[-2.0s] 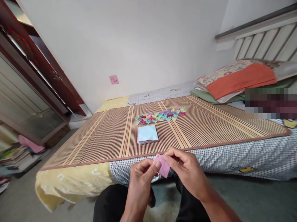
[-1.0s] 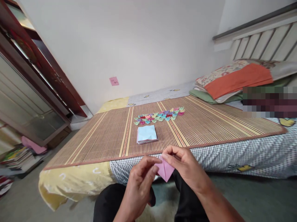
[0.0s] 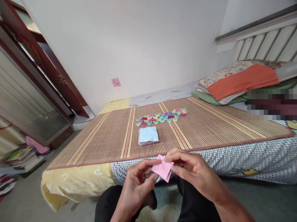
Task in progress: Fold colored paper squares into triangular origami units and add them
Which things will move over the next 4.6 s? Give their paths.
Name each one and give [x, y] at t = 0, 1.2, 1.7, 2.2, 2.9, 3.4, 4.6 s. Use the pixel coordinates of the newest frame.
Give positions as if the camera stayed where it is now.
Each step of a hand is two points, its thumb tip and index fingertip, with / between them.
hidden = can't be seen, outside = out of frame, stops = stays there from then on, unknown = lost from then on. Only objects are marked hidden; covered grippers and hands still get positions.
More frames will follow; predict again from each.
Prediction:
left hand: [161, 174]/[163, 163] [159, 165]/[163, 164] [161, 164]/[162, 159] [158, 165]/[161, 157] [157, 166]/[157, 163] [157, 166]/[159, 160] [159, 168]/[163, 164]
right hand: [169, 167]/[164, 166] [166, 160]/[165, 168] [165, 158]/[167, 167] [165, 157]/[166, 164] [165, 161]/[167, 166] stops

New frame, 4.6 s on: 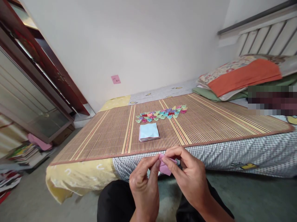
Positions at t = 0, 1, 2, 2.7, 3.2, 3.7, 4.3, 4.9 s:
left hand: [159, 161]/[163, 158] [160, 161]/[160, 157] [158, 157]/[159, 164] [160, 160]/[158, 163] [162, 163]/[159, 166] [160, 166]/[158, 168] [168, 164]/[166, 170] [165, 159]/[165, 166]
right hand: [164, 155]/[165, 158] [163, 157]/[160, 154] [166, 158]/[165, 164] [164, 163]/[162, 167] [164, 160]/[164, 167] [163, 162]/[164, 169] [167, 159]/[169, 159] [243, 139]/[240, 127]

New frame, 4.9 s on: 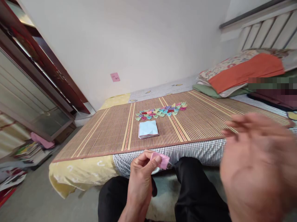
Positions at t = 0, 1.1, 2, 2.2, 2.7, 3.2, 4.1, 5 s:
pink folded origami paper: [161, 160] [169, 168] [161, 147] [161, 147] [166, 147] [160, 145] [161, 148] [158, 150]
left hand: [161, 155]/[161, 162] [164, 157]/[162, 170] [162, 154]/[159, 162] [163, 154]/[161, 163] [165, 153]/[166, 163] [163, 152]/[164, 158] [159, 153]/[154, 142] [158, 157]/[160, 156]
right hand: [235, 134]/[232, 122] [167, 153]/[175, 164] [164, 152]/[166, 162] [162, 153]/[164, 158] [161, 152]/[164, 154] [164, 149]/[167, 156] [171, 148]/[166, 148] [166, 150]/[165, 156]

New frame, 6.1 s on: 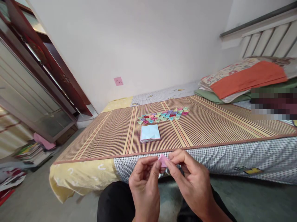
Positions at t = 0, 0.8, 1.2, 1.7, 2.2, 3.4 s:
pink folded origami paper: [163, 161] [165, 162] [163, 165] [161, 158] [164, 162] [175, 163]
left hand: [161, 160]/[158, 160] [168, 162]/[167, 168] [170, 162]/[169, 170] [160, 156]/[160, 163] [163, 157]/[163, 165] [173, 155]/[169, 164]
right hand: [166, 160]/[170, 169] [169, 157]/[168, 163] [167, 159]/[167, 167] [167, 156]/[169, 168] [166, 159]/[168, 170] [183, 157]/[180, 160]

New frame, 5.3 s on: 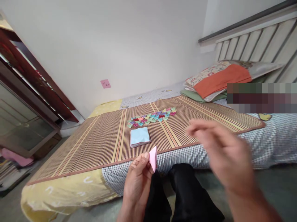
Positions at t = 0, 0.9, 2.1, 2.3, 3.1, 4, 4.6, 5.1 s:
pink folded origami paper: [153, 158] [152, 170] [141, 119] [141, 120] [137, 119] stops
left hand: [151, 154]/[150, 160] [148, 165]/[149, 177] [140, 115]/[140, 121] [139, 117]/[141, 122] [137, 118]/[138, 119] stops

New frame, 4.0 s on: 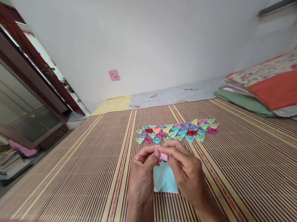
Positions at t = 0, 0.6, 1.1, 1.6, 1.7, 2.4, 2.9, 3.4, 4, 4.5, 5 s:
left hand: [162, 151]/[160, 149] [160, 149]/[158, 150] [160, 149]/[160, 156] [154, 147]/[155, 157] [157, 148]/[158, 159] [158, 148]/[159, 159] [163, 151]/[163, 161] [157, 147]/[157, 143] [163, 156]/[160, 147] [161, 158]/[160, 149] [160, 158]/[159, 152]
right hand: [170, 152]/[155, 146] [161, 153]/[159, 150] [158, 157]/[162, 169] [161, 155]/[163, 165] [162, 153]/[165, 165] [161, 155]/[171, 169] [165, 151]/[170, 165] [167, 148]/[170, 160] [167, 149]/[165, 148] [166, 157]/[162, 150] [164, 157]/[161, 152]

